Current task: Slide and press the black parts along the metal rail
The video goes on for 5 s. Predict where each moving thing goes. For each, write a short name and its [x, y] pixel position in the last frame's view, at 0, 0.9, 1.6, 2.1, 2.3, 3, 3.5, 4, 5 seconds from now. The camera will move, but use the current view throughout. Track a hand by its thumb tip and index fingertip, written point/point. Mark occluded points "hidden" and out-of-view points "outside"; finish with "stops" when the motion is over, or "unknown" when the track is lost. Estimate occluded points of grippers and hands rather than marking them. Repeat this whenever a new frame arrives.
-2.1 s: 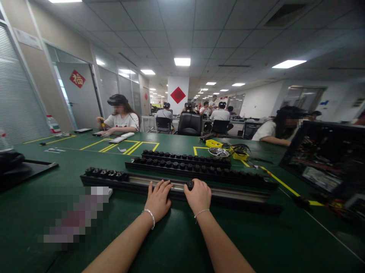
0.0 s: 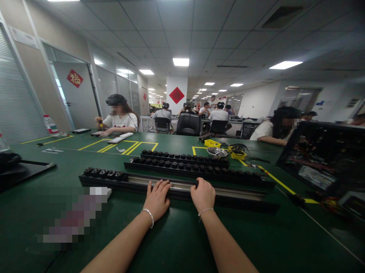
small black plastic part: [197, 184] [201, 184] [206, 186] [209, 186] [209, 186] [215, 186] [218, 186] [223, 187] [230, 188]
right hand: [196, 186]/[196, 181] [200, 186]/[199, 180] [205, 187]/[205, 181] [208, 188]/[207, 181] [209, 188]/[208, 181] [213, 188]/[213, 180] [215, 189]/[218, 181] [220, 190]/[223, 182] [227, 190]/[229, 183]

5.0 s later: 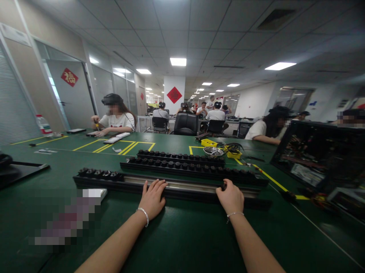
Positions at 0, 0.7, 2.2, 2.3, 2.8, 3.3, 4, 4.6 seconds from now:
small black plastic part: [224, 186] [228, 187] [238, 188] [239, 188] [241, 188] [245, 190] [248, 190] [251, 190]
right hand: [222, 188]/[224, 181] [225, 188]/[228, 181] [235, 189]/[237, 182] [236, 189]/[238, 182] [239, 190]/[241, 182] [241, 190]/[245, 183] [244, 190]/[248, 184] [245, 189]/[251, 186]

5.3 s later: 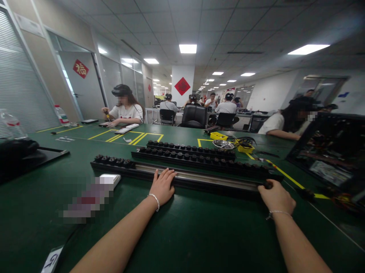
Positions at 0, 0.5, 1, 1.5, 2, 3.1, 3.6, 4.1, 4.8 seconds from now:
small black plastic part: [269, 185] [272, 187] [273, 187] [276, 188] [280, 188] [301, 194] [301, 187] [304, 186] [293, 185]
left hand: [171, 186]/[177, 174] [170, 186]/[177, 174] [170, 186]/[177, 174] [170, 186]/[177, 174] [170, 185]/[177, 174] [171, 185]/[177, 174] [171, 185]/[177, 174] [167, 176]/[166, 165] [140, 166]/[131, 161]
right hand: [260, 184]/[267, 182] [264, 185]/[270, 183] [266, 186]/[272, 183] [268, 186]/[274, 184] [271, 187]/[279, 186] [294, 191]/[300, 192] [294, 185]/[300, 187] [301, 180]/[309, 177] [239, 181]/[235, 177]

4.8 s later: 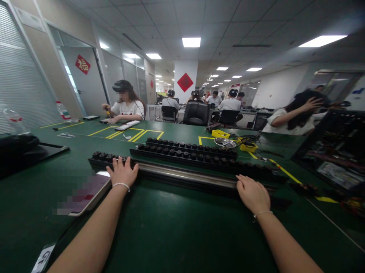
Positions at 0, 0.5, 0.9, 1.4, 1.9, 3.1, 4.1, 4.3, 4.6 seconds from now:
left hand: [137, 164]/[129, 158] [137, 165]/[132, 159] [136, 165]/[133, 161] [136, 164]/[134, 161] [136, 166]/[136, 161] [137, 166]/[138, 162] stops

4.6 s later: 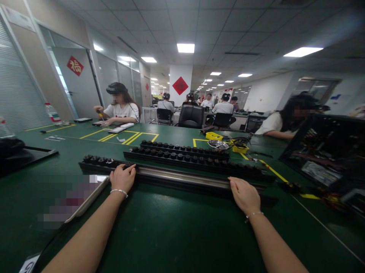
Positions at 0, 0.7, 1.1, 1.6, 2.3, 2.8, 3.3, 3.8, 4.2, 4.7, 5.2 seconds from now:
small black plastic part: [127, 167] [128, 167] [128, 166] [129, 167] [132, 167] [134, 167] [137, 167] [137, 167] [139, 168] stops
left hand: [133, 168]/[134, 166] [134, 169]/[136, 166] [134, 168]/[136, 166] [135, 169]/[137, 166] [138, 170]/[139, 167] [140, 170]/[142, 167] [143, 170]/[144, 167] [143, 170]/[144, 167] [144, 171]/[146, 168] stops

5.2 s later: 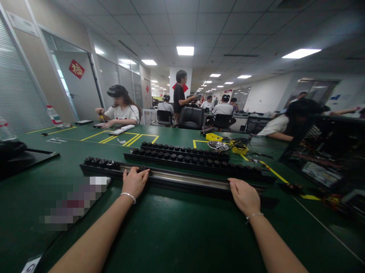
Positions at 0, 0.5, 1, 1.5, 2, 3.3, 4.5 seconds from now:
small black plastic part: [141, 170] [143, 170] [144, 170] [146, 170] [148, 171] [152, 171] [155, 172]
left hand: [146, 173]/[148, 170] [148, 173]/[150, 171] [148, 173]/[150, 170] [151, 174]/[153, 171] [153, 174]/[155, 171] [156, 175]/[158, 172] [159, 176]/[161, 174]

